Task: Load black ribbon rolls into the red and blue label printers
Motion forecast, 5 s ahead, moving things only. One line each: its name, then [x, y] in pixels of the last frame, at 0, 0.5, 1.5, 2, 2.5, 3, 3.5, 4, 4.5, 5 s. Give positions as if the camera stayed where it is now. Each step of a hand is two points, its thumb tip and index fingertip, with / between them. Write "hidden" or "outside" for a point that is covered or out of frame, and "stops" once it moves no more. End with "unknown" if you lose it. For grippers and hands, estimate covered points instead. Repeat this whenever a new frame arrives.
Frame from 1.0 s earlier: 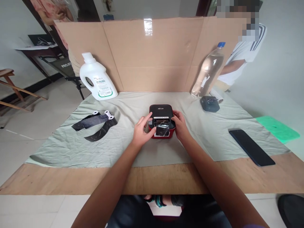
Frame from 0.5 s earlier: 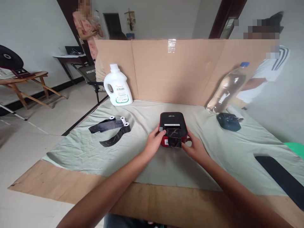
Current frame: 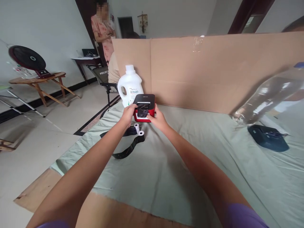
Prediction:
red and black label printer: [144, 108] [136, 111] stops
small dark blue label printer: [267, 137] [267, 137] [262, 140] [204, 150] [198, 155] [197, 155] [198, 155] [198, 155] [198, 150] [200, 152]
black ribbon roll with white core: [143, 112] [134, 114] stops
left hand: [136, 106]/[136, 107] [127, 108]/[127, 110] [185, 199]/[189, 179] [188, 202]/[190, 181] [184, 161]/[189, 150] [182, 160]/[185, 159] [183, 159]/[187, 157] [183, 153]/[191, 147] [187, 143]/[190, 139] [196, 155]/[199, 150]
right hand: [147, 116]/[150, 104] [139, 118]/[141, 108] [252, 142]/[273, 139] [198, 159]/[213, 153] [188, 163]/[207, 157] [188, 164]/[206, 159] stops

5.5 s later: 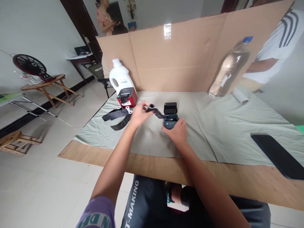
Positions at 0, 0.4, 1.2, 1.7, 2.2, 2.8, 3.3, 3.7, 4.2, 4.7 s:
black ribbon roll with thin core: [152, 110] [111, 120] [114, 122] stops
black ribbon roll with white core: [123, 122] [123, 122] [138, 115] [173, 125] [174, 127] stops
left hand: [152, 111]/[149, 107] [112, 123]/[107, 121] [144, 110]/[141, 107] [175, 125]/[165, 114] [178, 128]/[174, 123] [176, 130]/[174, 130] [175, 134]/[178, 134] stops
right hand: [164, 127]/[175, 122] [164, 127]/[175, 122] [168, 120]/[177, 111] [174, 112]/[170, 112] [174, 115]/[170, 115] [174, 106]/[174, 102] [176, 117]/[172, 117] [174, 118]/[174, 114] [172, 119]/[170, 113] [167, 119]/[169, 113]

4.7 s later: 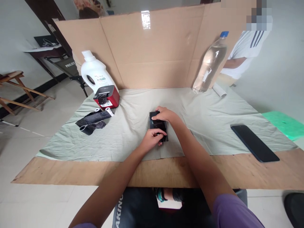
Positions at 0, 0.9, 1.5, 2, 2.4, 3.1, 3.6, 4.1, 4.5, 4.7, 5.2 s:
red and black label printer: [107, 98] [107, 98] [107, 98] [107, 98] [106, 96] [158, 116] [158, 122] stops
small dark blue label printer: [157, 122] [170, 111] [212, 99] stops
black ribbon roll with white core: [161, 127] hidden hidden [219, 103] stops
black ribbon roll with white core: [103, 99] [103, 99] [103, 99] [103, 99] [103, 99] [158, 125] [157, 132] stops
left hand: [164, 136]/[166, 136] [174, 152]/[179, 140] [175, 153]/[181, 141] [90, 88]/[87, 85] unknown
right hand: [153, 119]/[156, 112] [167, 116]/[172, 106] [206, 99]/[215, 92] [152, 95]/[153, 88] [109, 105]/[111, 91] [161, 131]/[166, 113] [161, 136]/[166, 117] [160, 137]/[167, 116] [161, 137]/[168, 116] [162, 137]/[167, 117] [163, 137]/[166, 119]

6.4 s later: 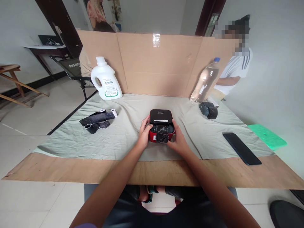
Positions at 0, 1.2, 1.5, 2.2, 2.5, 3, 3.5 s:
red and black label printer: [161, 125] [161, 124] [161, 123] [160, 124] [159, 126] [157, 121] [156, 118]
black ribbon roll with white core: [162, 134] [162, 134] [162, 130] [159, 126] [141, 107] [110, 108] [98, 103]
left hand: [152, 125]/[151, 115] [151, 124]/[154, 117] [151, 124]/[154, 118] [148, 123]/[154, 118] [145, 121]/[153, 119] stops
right hand: [165, 139]/[173, 119] [175, 131]/[171, 120] [165, 117]/[158, 117] [162, 116]/[162, 116] [153, 100]/[152, 101] [114, 100]/[112, 102] [99, 104]/[100, 98]

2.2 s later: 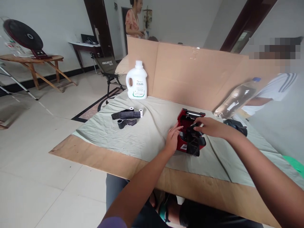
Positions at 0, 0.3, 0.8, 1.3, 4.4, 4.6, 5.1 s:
red and black label printer: [191, 134] [189, 136] [188, 131] [189, 128] hidden [189, 135] [194, 133]
black ribbon roll with white core: [193, 136] [185, 115] [149, 109] [137, 103] [136, 119] stops
black ribbon roll with white core: [125, 111] [125, 111] [125, 111] [125, 111] [137, 92] [158, 109] [197, 135]
right hand: [195, 127]/[193, 127] [195, 111]/[192, 111] [152, 103]/[149, 104] [136, 103]/[137, 98] [143, 92]/[144, 90] [165, 102]/[163, 97] [192, 129]/[185, 125]

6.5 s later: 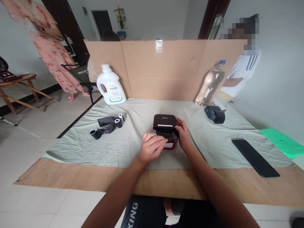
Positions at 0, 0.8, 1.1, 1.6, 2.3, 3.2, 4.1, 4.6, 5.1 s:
red and black label printer: [165, 130] [166, 132] [166, 131] [166, 132] [166, 131] [118, 102] [116, 105] stops
small dark blue label printer: [214, 114] [214, 114] [214, 114] [214, 114] [214, 114] [214, 114] [214, 114] [213, 113] [178, 118]
black ribbon roll with white core: [166, 135] [166, 132] [166, 130] [165, 131] [164, 134] [116, 101] [113, 102] stops
left hand: [164, 143]/[168, 142] [154, 133]/[157, 130] [154, 133]/[157, 128] [154, 133]/[158, 129] [163, 135]/[160, 128] [112, 103]/[114, 96] [152, 137]/[155, 133] [162, 151]/[167, 140] [164, 155]/[167, 143]
right hand: [175, 126]/[175, 119] [175, 128]/[174, 119] [176, 126]/[173, 121] [175, 129]/[174, 121] [174, 139]/[174, 126] [117, 109]/[120, 99] [195, 116]/[198, 113] [208, 115]/[220, 108] [175, 123]/[187, 110]

